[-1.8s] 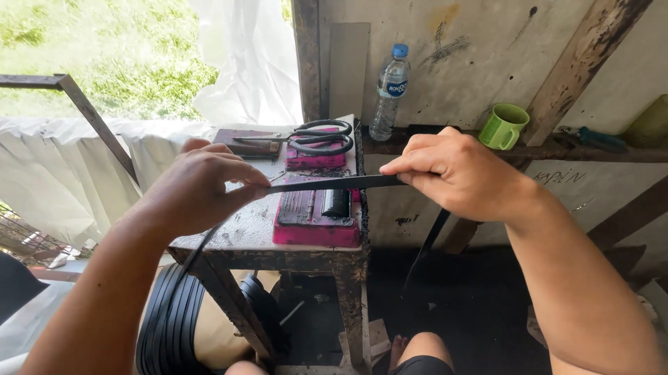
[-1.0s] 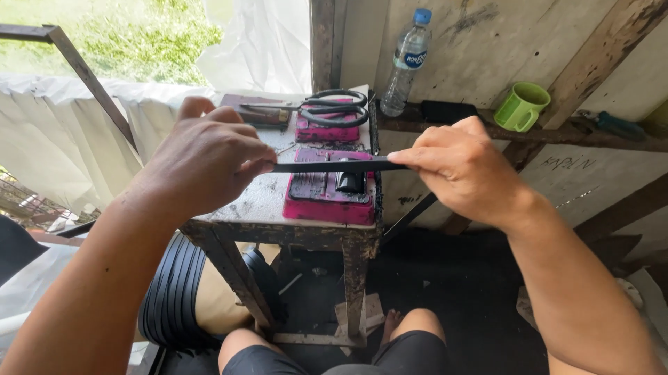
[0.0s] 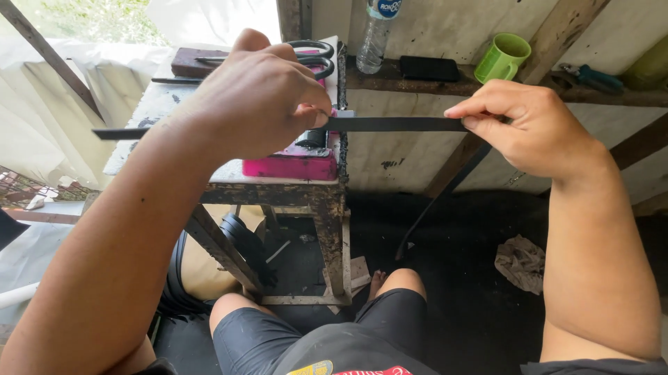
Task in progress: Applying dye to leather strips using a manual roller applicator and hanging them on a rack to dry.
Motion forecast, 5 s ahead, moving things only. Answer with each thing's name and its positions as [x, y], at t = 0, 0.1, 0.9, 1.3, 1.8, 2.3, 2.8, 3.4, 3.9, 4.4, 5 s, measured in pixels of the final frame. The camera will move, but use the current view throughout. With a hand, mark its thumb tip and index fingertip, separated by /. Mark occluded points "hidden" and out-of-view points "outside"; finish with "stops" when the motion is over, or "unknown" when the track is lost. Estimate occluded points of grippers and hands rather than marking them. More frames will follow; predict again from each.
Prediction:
long black leather strip: [407, 124] [408, 123] [368, 111] [343, 111] [309, 118] [334, 122] [379, 122] [389, 118] [382, 115] [339, 116] [289, 115]
left hand: [324, 118]/[326, 119] [324, 112]/[322, 117] [324, 94]/[329, 108] [254, 109]/[257, 100] [217, 109]/[225, 117] [255, 113]/[256, 118] [295, 108]/[298, 114] [317, 102]/[317, 103] [333, 96]/[337, 98] [272, 99]/[275, 93] [205, 99]/[210, 104]
right hand: [465, 121]/[450, 116] [467, 120]/[447, 116] [389, 103]/[365, 98] [389, 104]/[365, 103] [364, 111]/[339, 110] [393, 115]/[372, 115] [432, 115]/[418, 115] [446, 107]/[423, 107] [406, 97]/[384, 107] [382, 114]/[358, 108] [345, 111]/[323, 104]

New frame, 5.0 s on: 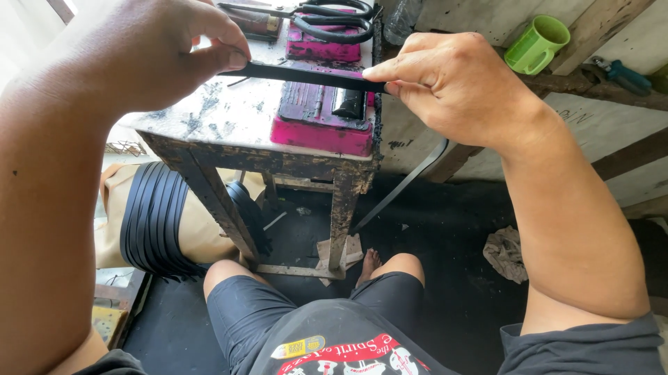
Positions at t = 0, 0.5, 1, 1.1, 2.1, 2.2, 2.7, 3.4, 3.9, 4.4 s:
long black leather strip: [329, 79] [309, 82] [331, 89] [352, 91] [422, 97] [424, 97] [460, 101] [488, 102] [507, 90] [504, 89]
left hand: [238, 51]/[241, 58] [223, 56]/[225, 63] [252, 65]/[253, 70] [264, 65]/[270, 76] [328, 83]/[327, 74] [330, 83]/[328, 76] [366, 80]/[368, 78] [399, 85]/[400, 87] [403, 71]/[408, 72] [397, 68]/[400, 70]
right hand: [391, 82]/[367, 71] [369, 87]/[348, 75] [403, 89]/[375, 82] [417, 90]/[392, 84] [482, 98]/[465, 93] [486, 98]/[469, 93] [516, 105]/[505, 97] [550, 95]/[541, 92] [562, 95]/[553, 88] [549, 91]/[536, 84]

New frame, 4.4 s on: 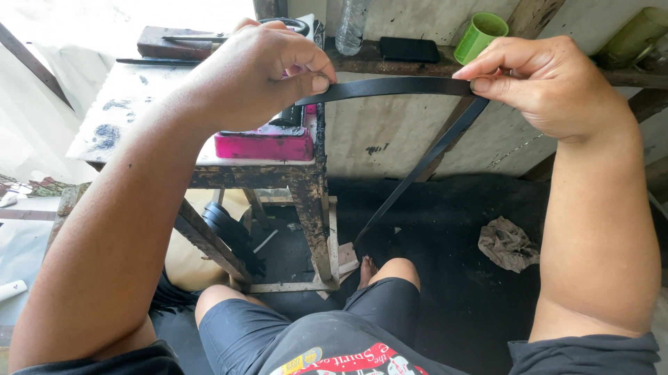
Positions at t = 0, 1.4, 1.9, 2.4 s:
long black leather strip: [428, 85] [472, 56] [494, 49] [475, 52]
left hand: [325, 79]/[330, 81] [267, 318]/[256, 307] unknown
right hand: [471, 83]/[459, 78] [477, 67]/[478, 49] [493, 63]/[495, 46] [480, 59]/[484, 42]

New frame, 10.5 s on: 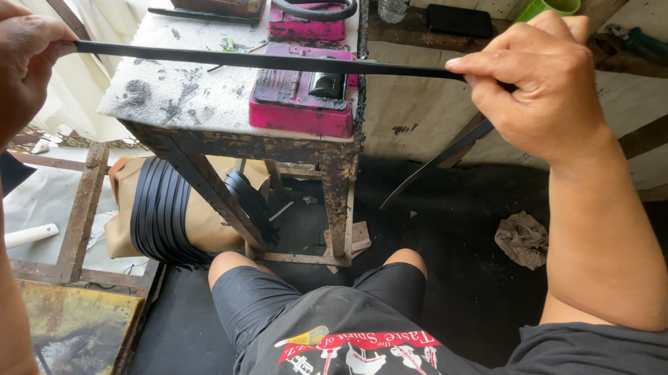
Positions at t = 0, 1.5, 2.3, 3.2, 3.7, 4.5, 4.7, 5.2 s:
long black leather strip: [371, 68] [447, 75] [502, 77] [600, 100] outside outside outside outside
left hand: [69, 36]/[69, 36] [170, 53]/[173, 53] [232, 49]/[230, 45] [338, 64]/[345, 72] [428, 86]/[429, 72] [474, 76]/[468, 85] [475, 58]/[471, 69] [481, 41]/[477, 41]
right hand: [476, 66]/[453, 68] [572, 75]/[558, 74] [621, 81]/[612, 71] unknown

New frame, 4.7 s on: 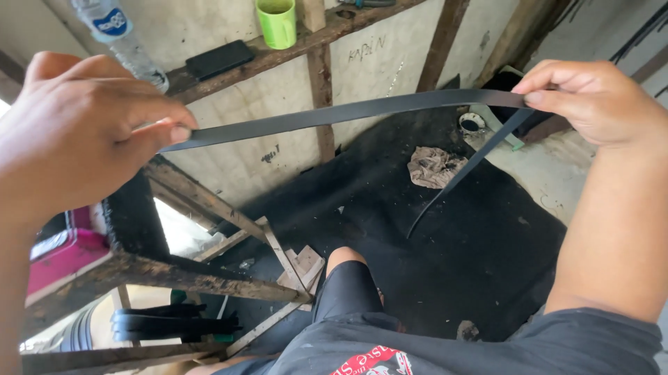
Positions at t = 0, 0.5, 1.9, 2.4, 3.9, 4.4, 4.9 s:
long black leather strip: [428, 99] [424, 66] outside [539, 35] outside outside outside
left hand: [175, 124]/[188, 130] [178, 105]/[181, 104] outside outside/[475, 1] unknown
right hand: [530, 98]/[517, 97] [504, 104]/[494, 97] [484, 5]/[467, 4] outside outside outside outside

